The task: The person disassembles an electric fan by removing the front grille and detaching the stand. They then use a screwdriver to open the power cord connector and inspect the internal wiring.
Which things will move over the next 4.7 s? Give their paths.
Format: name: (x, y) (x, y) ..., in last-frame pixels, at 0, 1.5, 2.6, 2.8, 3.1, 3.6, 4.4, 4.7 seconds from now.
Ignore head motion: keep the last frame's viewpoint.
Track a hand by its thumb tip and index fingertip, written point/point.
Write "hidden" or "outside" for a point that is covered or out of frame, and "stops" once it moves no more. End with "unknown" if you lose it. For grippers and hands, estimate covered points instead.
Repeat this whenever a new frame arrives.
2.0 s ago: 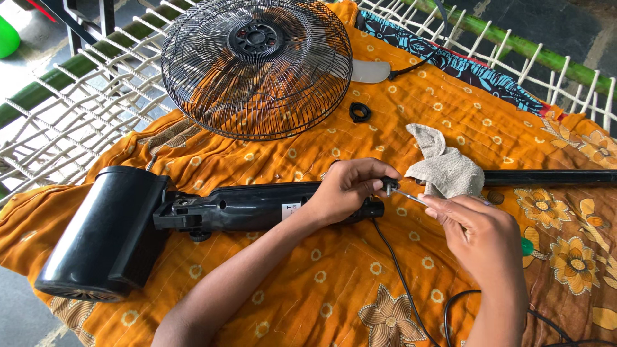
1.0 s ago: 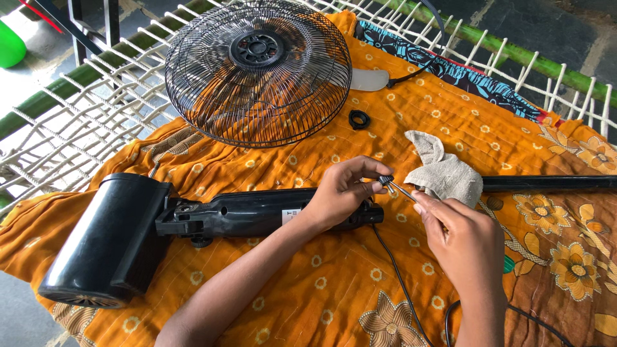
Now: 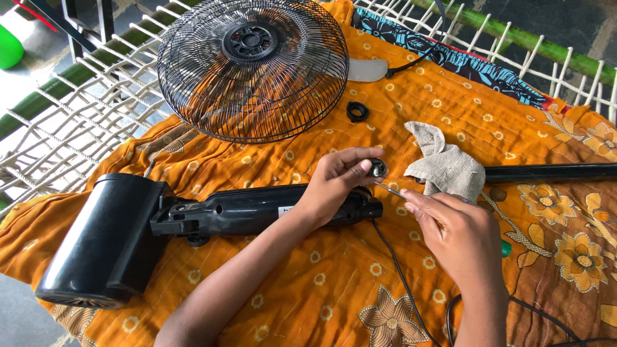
small black power plug: (377, 168) (382, 168) (382, 175) (375, 171) (369, 166) (375, 167) (383, 177) (383, 185)
green-handled screwdriver: (436, 214) (451, 209) (415, 219) (416, 223) (450, 203) (442, 215) (444, 221) (434, 222)
left hand: (369, 164)/(382, 155) (375, 170)/(384, 160) (375, 177)/(384, 167) (370, 171)/(377, 161) (359, 159)/(376, 160) (365, 160)/(382, 157) (376, 172)/(388, 176) (377, 170)/(390, 191)
right hand: (415, 209)/(407, 190) (420, 194)/(418, 181) (404, 207)/(398, 203) (417, 208)/(412, 199) (446, 211)/(443, 197) (422, 205)/(422, 190) (417, 209)/(414, 194) (414, 215)/(412, 202)

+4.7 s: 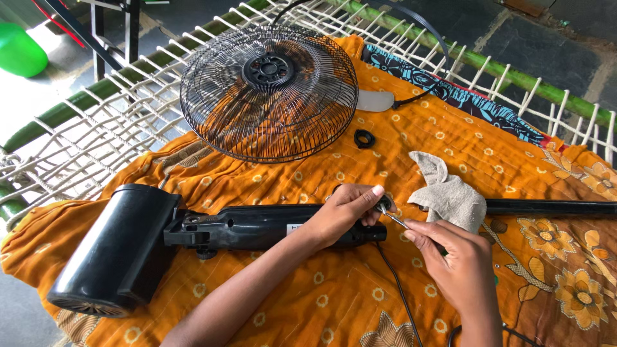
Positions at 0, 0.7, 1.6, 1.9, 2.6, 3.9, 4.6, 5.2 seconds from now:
green-handled screwdriver: (431, 242) (415, 231) stops
right hand: (413, 234)/(411, 222) (406, 230)/(408, 218) (400, 227)/(401, 214) (398, 231)/(395, 220) stops

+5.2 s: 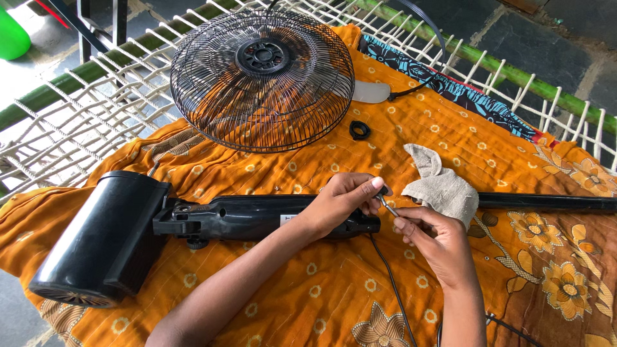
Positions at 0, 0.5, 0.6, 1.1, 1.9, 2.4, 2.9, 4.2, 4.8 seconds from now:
small black power plug: (382, 192) (381, 191) (381, 191) (381, 191) (379, 184) (371, 178) (370, 177) (374, 178) (368, 173)
green-handled screwdriver: (411, 228) (409, 229) (409, 229) (407, 230) (387, 236) (386, 238) (385, 236) (385, 231) (398, 214)
left hand: (377, 182)/(386, 195) (375, 181)/(387, 196) (375, 181)/(388, 195) (377, 181)/(386, 198) (372, 177)/(386, 191) (361, 168)/(383, 180) (357, 165)/(379, 176) (364, 171)/(382, 179) (356, 163)/(379, 172)
right hand: (397, 223)/(393, 214) (396, 223)/(392, 214) (396, 223)/(392, 214) (395, 224)/(392, 215) (387, 220)/(378, 215) (388, 216)/(377, 220) (383, 217)/(374, 219) (382, 216)/(374, 215) (393, 206)/(387, 209)

